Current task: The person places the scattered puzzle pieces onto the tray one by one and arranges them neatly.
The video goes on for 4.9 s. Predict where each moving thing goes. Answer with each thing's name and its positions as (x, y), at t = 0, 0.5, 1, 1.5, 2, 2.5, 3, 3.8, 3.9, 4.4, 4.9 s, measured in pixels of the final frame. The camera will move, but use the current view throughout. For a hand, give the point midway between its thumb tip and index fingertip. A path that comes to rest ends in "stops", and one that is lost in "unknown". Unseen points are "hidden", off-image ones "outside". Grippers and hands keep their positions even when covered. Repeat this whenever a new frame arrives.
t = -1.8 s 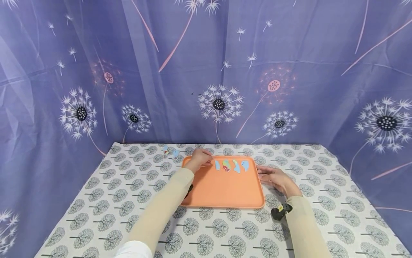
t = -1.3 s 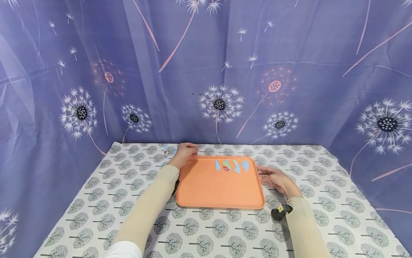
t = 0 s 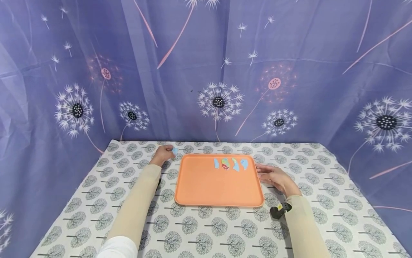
light blue puzzle piece with purple tip: (174, 152) (175, 152) (173, 151) (173, 150) (182, 149) (199, 153) (207, 159) (207, 162) stops
left hand: (176, 152) (178, 153) (174, 153) (174, 150) (184, 148) (199, 153) (207, 158) (208, 162) stops

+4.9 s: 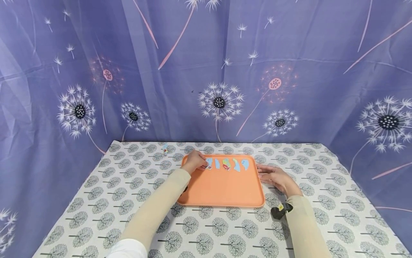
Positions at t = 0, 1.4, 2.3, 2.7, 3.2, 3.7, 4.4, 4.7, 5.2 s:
light blue puzzle piece with multicolored pattern: (165, 149) hidden (164, 149) (165, 149) (164, 149) (165, 147) (178, 147) (184, 150) (194, 160)
left hand: (209, 163) (166, 145) (165, 151) (166, 152) (166, 151) (167, 149) (179, 149) (185, 152) (195, 162)

